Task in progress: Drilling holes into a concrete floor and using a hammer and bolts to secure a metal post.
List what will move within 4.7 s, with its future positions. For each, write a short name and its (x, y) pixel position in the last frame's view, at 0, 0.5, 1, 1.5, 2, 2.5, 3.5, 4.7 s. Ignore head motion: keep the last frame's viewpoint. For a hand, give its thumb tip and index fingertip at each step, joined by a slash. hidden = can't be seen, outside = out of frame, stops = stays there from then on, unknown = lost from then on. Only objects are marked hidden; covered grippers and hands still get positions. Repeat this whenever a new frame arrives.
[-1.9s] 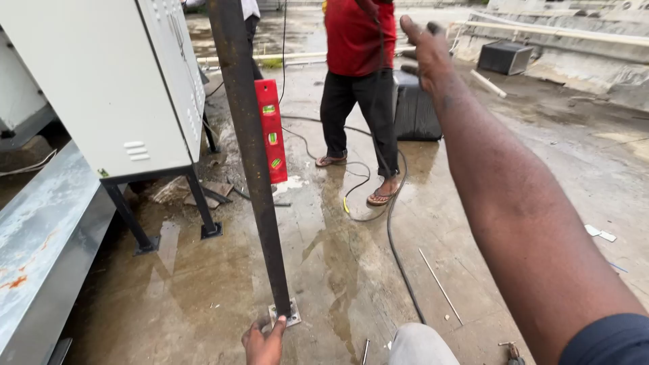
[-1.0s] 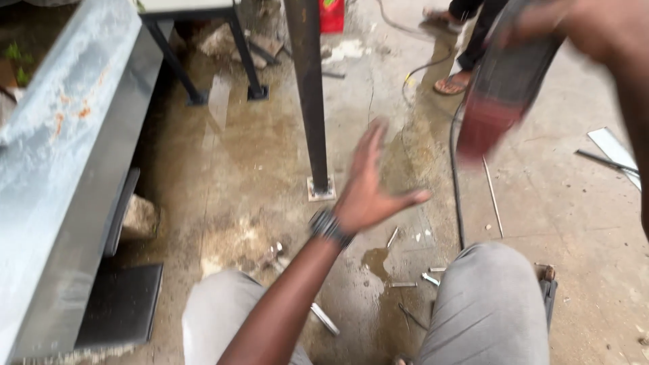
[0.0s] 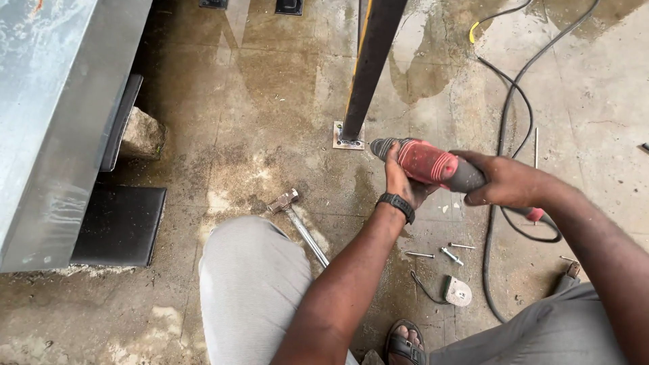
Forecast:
red and black corded hammer drill: (431, 164) (421, 148) (414, 109) (381, 101) (383, 103) (382, 104) (380, 102) (383, 97)
left hand: (392, 144)/(424, 144) (381, 139)/(412, 130) (374, 130)/(395, 151) (371, 56)/(323, 74) (388, 54)/(329, 55) (386, 55)/(328, 58) (383, 53)/(325, 62) (384, 50)/(330, 70)
right hand: (463, 208)/(450, 156) (468, 177)/(460, 134) (447, 126)/(448, 82) (416, 98)/(409, 69) (415, 95)/(405, 72) (413, 96)/(404, 72) (417, 101)/(412, 78) (418, 103)/(413, 78)

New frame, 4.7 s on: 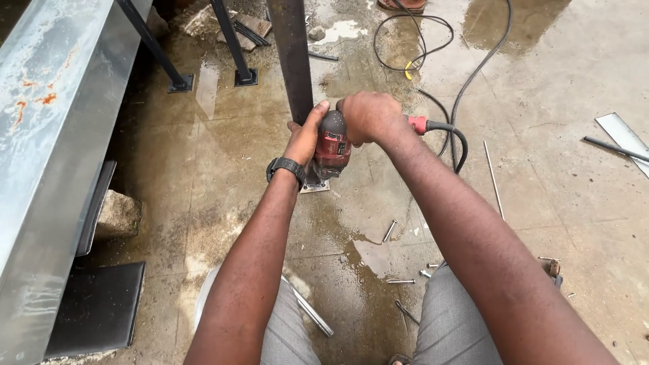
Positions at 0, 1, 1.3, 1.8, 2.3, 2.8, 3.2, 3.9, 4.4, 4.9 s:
left hand: (324, 106)/(286, 127) (325, 109)/(288, 127) (324, 109)/(289, 128) (324, 109)/(289, 128) (324, 109)/(289, 128) (325, 109)/(289, 128) (325, 109)/(289, 129) (325, 113)/(318, 132) (332, 115)/(308, 134) (333, 117)/(301, 135)

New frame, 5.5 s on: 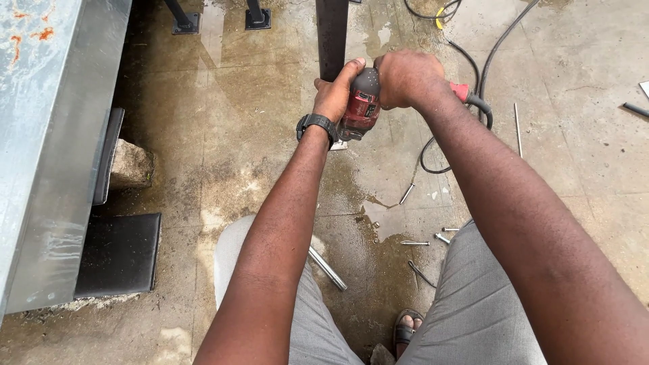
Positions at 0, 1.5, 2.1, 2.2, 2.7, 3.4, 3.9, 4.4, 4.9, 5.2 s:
left hand: (359, 64)/(319, 81) (359, 68)/(313, 84) (359, 71)/(314, 84) (360, 70)/(313, 84) (359, 73)/(312, 85) stops
right hand: (390, 102)/(387, 76) (392, 109)/(389, 83) (392, 110)/(389, 86) (392, 110)/(388, 87) (390, 111)/(386, 86) (392, 113)/(388, 87) stops

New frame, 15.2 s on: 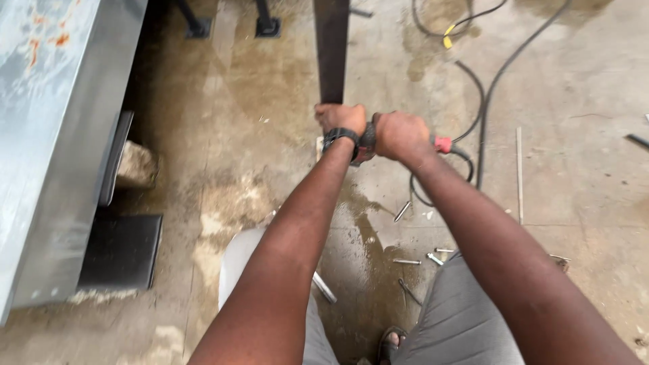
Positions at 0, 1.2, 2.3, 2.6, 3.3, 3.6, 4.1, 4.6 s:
red and black corded hammer drill: (366, 144) (366, 146) (369, 143) (370, 143) (369, 143) (370, 143) (361, 143) (377, 129)
left hand: (355, 108)/(315, 108) (352, 115)/(318, 110) (354, 113)/(317, 110) (354, 113)/(318, 110) (354, 113)/(317, 111) (354, 112)/(317, 110) (338, 102)/(323, 104) (300, 102)/(308, 104)
right hand: (378, 141)/(381, 130) (386, 144)/(382, 132) (381, 147)/(383, 134) (382, 147)/(383, 133) (382, 147)/(384, 135) (380, 148)/(384, 136) (391, 144)/(389, 125) (411, 141)/(413, 119)

